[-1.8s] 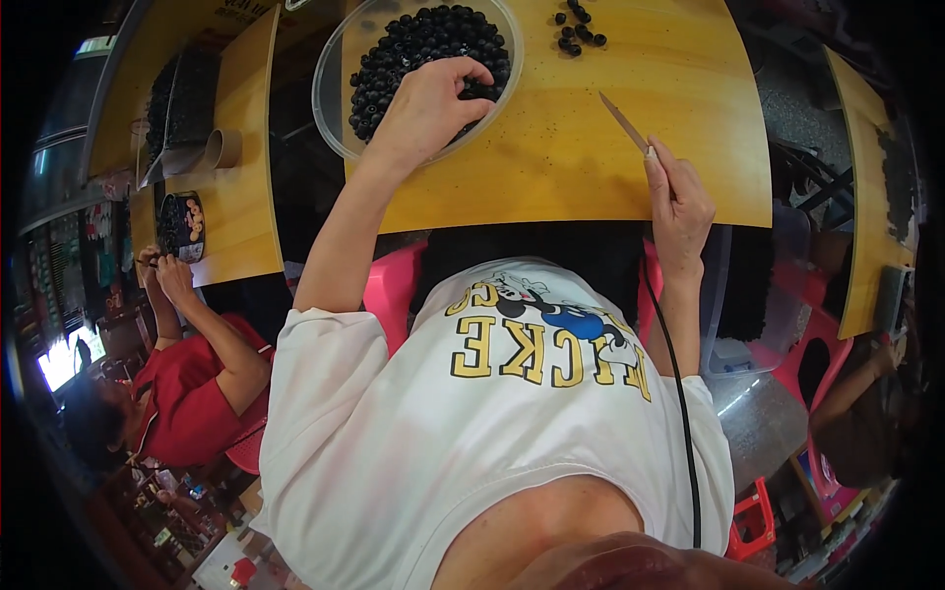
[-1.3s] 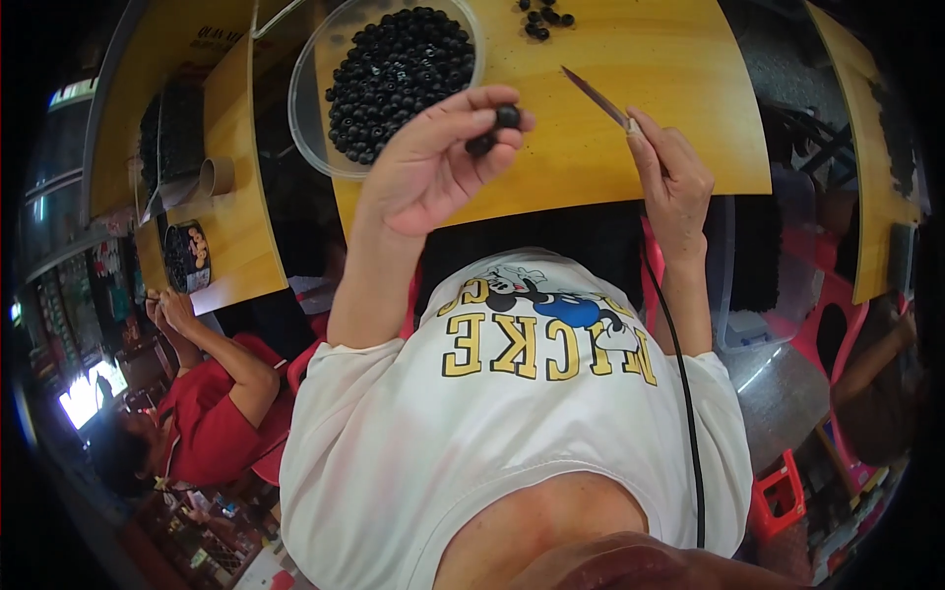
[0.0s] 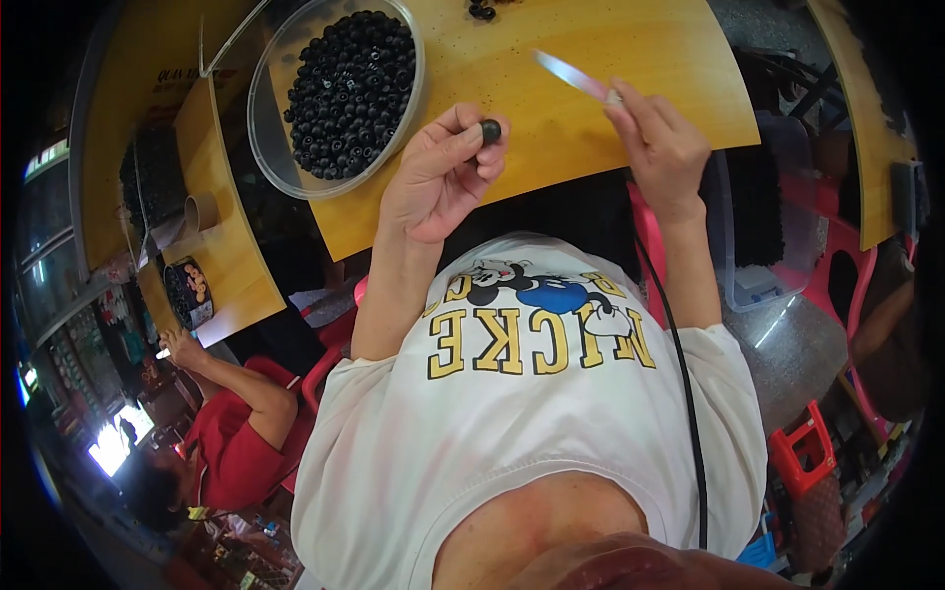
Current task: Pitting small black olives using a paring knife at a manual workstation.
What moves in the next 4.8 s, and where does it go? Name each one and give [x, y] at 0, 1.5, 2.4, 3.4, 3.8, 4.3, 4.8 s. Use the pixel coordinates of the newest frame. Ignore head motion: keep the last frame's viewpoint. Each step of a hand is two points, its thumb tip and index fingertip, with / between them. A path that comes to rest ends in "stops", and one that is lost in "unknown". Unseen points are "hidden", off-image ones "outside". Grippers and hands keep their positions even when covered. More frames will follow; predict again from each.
paring knife: [607, 96] [595, 96] [542, 139] [595, 84] [595, 89] [535, 149] [537, 143]
small black olive: hidden hidden hidden hidden [399, 60] [487, 113] [494, 122]
left hand: [466, 134]/[479, 115] [370, 70]/[374, 49] [480, 127]/[492, 105] [402, 81]/[398, 62] [393, 75]/[399, 53] [460, 115]/[482, 94] [459, 122]/[490, 100]
right hand: [615, 109]/[616, 81] [607, 107]/[605, 84] [551, 159]/[550, 112] [601, 95]/[600, 72] [605, 102]/[603, 76] [544, 170]/[540, 120] [544, 162]/[545, 113]

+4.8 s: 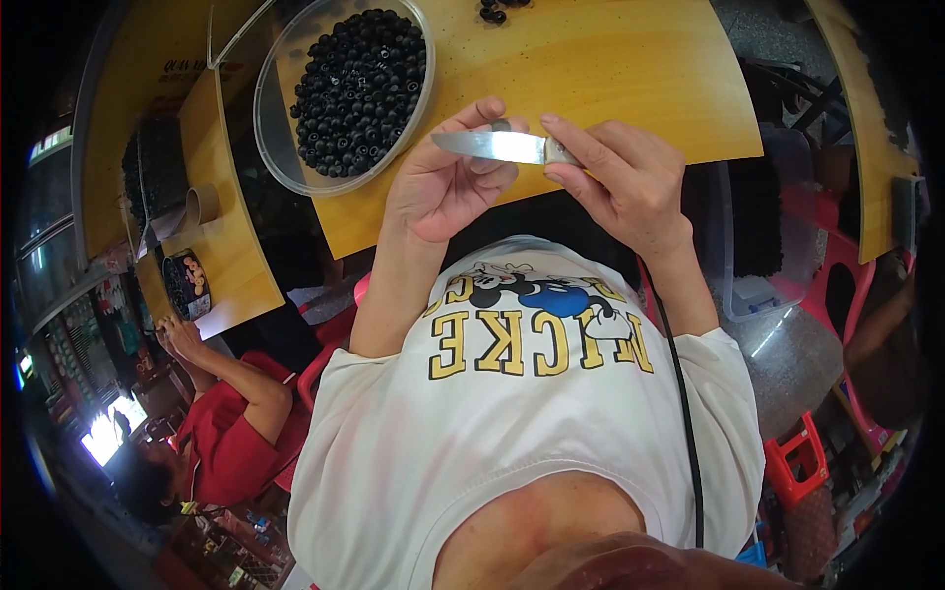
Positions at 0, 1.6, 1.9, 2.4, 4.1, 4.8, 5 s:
paring knife: [542, 149] [554, 122] [542, 134] [530, 141] [636, 91] [621, 89] [634, 86]
small black olive: hidden [510, 132] [534, 123] [534, 120] [514, 140] hidden hidden
left hand: [466, 126]/[497, 105] [482, 134]/[505, 125] [514, 132]/[534, 119] [505, 113]/[522, 102] [489, 138]/[504, 113] outside [358, 73]/[366, 49]
right hand: [549, 168]/[552, 120] [572, 133]/[564, 97] [550, 153]/[539, 113] [560, 142]/[540, 104] [628, 99]/[633, 74] [627, 101]/[626, 79] [639, 99]/[638, 78]

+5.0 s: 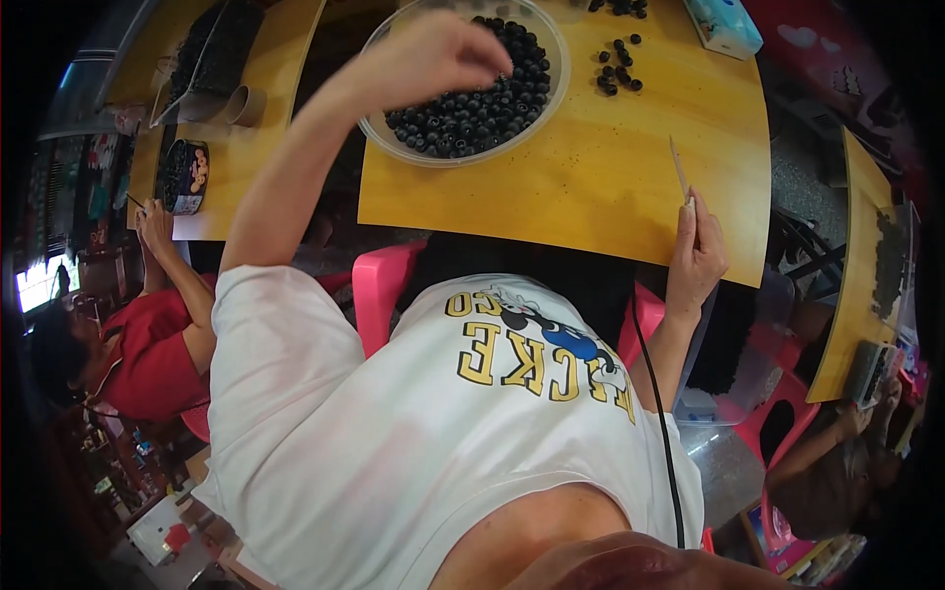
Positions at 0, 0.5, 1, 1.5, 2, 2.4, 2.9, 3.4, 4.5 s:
paring knife: [687, 196] [676, 197] [665, 204] [612, 222] [610, 221] [657, 191] [654, 188] [658, 194] [609, 216]
small black olive: hidden hidden [598, 170] [597, 188] [578, 189] [562, 190] hidden hidden hidden
small black olive: hidden hidden hidden hidden hidden hidden hidden [542, 126] [589, 182]
left hand: [488, 73]/[502, 57] [470, 130]/[482, 118] [575, 167]/[594, 155] [578, 173]/[594, 168] [573, 179]/[587, 174] [548, 177]/[571, 171] [472, 148]/[494, 131] [528, 120]/[565, 109] [572, 174]/[587, 162]
right hand: [687, 208]/[692, 191] [677, 207]/[682, 189] [663, 219]/[674, 192] [610, 240]/[635, 201] [623, 229]/[642, 197] [660, 204]/[668, 184] [654, 200]/[661, 183] [656, 205]/[665, 186] [605, 234]/[625, 198]

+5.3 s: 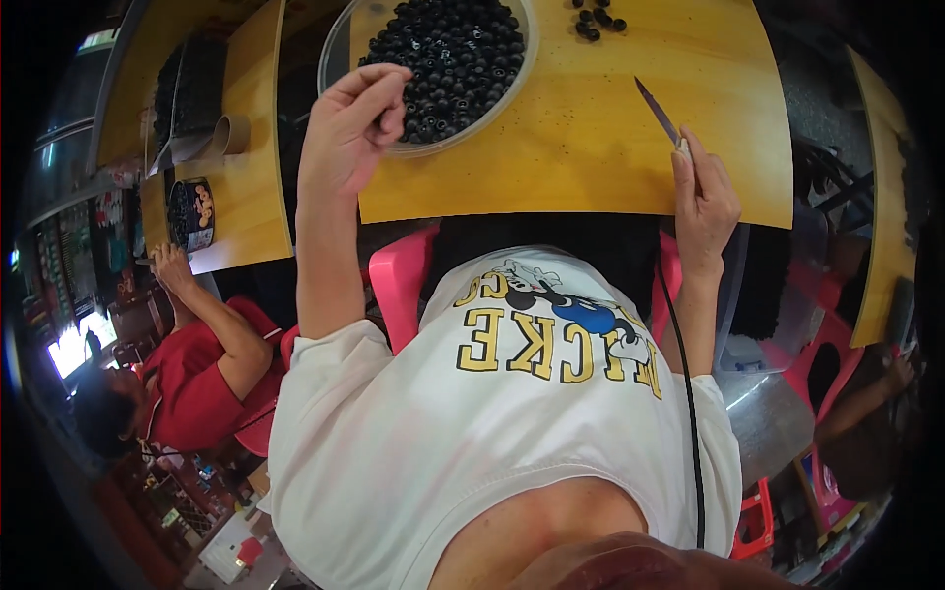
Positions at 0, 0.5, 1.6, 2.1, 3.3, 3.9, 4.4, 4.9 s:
paring knife: [678, 142] [667, 138] [605, 177] [610, 169] [667, 148] [667, 148] [637, 170] [617, 173]
small black olive: hidden hidden hidden hidden hidden [512, 87] [593, 123] [584, 138]
left hand: [386, 81]/[405, 79] [467, 111]/[451, 103] [560, 131]/[578, 120] [556, 135]/[569, 128] [446, 83]/[452, 71] [489, 79]/[520, 62] [570, 124]/[591, 107] [560, 129]/[581, 117]
right hand: [677, 152]/[685, 130] [669, 151]/[675, 128] [609, 196]/[622, 150] [612, 189]/[627, 145] [669, 158]/[673, 136] [670, 161]/[674, 137] [642, 188]/[654, 148] [618, 194]/[633, 150]

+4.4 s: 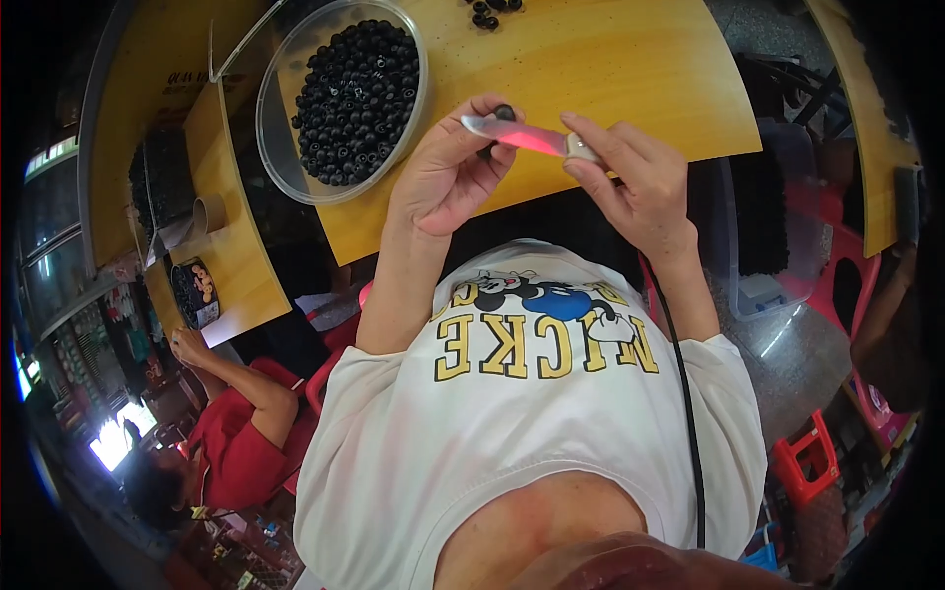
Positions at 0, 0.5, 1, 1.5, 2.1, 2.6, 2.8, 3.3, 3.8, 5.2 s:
paring knife: [563, 145] [544, 155] [597, 111] [611, 97] [628, 89] [606, 100] [604, 100] [601, 103] [556, 150] [604, 100]
small black olive: [503, 114] [500, 131] [498, 157] [479, 164] hidden hidden hidden hidden hidden hidden
small black olive: hidden hidden hidden hidden hidden hidden hidden [513, 115] [510, 118] [502, 149]
left hand: [480, 123]/[497, 98] [472, 131]/[491, 111] [472, 158]/[481, 136] [459, 157]/[487, 142] [310, 32]/[304, 15] [365, 125]/[366, 105] [360, 123]/[358, 102] [490, 118]/[507, 97] [485, 121]/[503, 103] [478, 149]/[491, 124]
right hand: [574, 161]/[572, 117] [554, 174]/[551, 126] [602, 129]/[604, 96] [621, 109]/[621, 86] [635, 103]/[634, 82] [615, 112]/[613, 91] [615, 113]/[613, 91] [610, 120]/[603, 93] [566, 164]/[563, 119] [601, 123]/[603, 93]

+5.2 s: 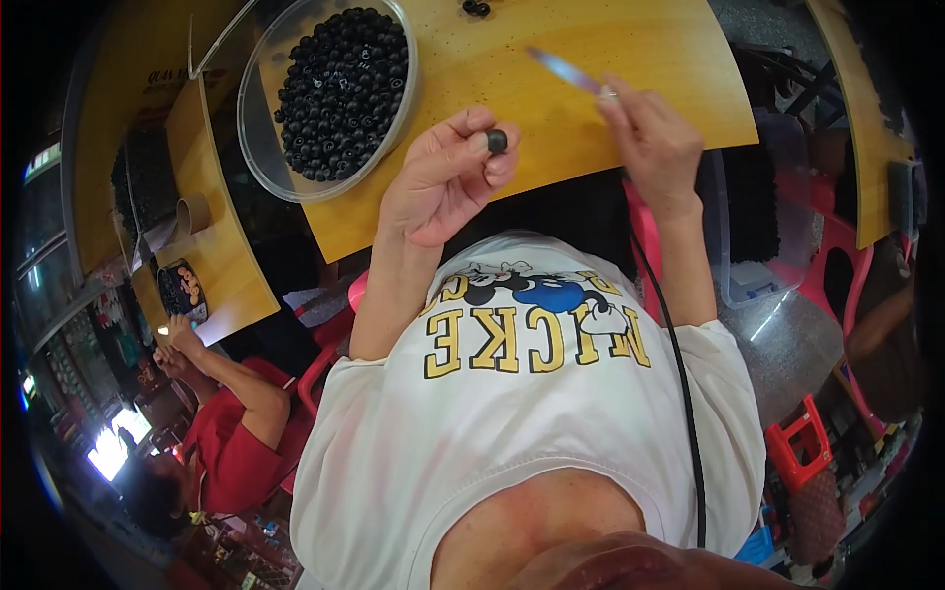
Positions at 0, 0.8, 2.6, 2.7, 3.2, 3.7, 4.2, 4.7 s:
paring knife: [601, 90] [595, 92] [612, 98] [575, 118] [527, 157] [570, 105] [605, 90] [595, 94]
small black olive: [496, 140] hidden [465, 135] [466, 132] [456, 134] [449, 144] hidden hidden
small black olive: hidden hidden [492, 140] [494, 138] [491, 135] [484, 151] [358, 155] hidden
left hand: [470, 140]/[484, 115] [355, 116]/[345, 101] [470, 147]/[494, 115] [473, 141]/[494, 114] [454, 141]/[465, 126] [461, 153]/[458, 137] [327, 147]/[345, 122] [320, 111]/[310, 104]
right hand: [597, 113]/[600, 83] [599, 101]/[599, 78] [597, 121]/[599, 83] [582, 135]/[581, 93] [539, 174]/[532, 125] [574, 130]/[571, 95] [610, 102]/[607, 78] [602, 105]/[599, 81]

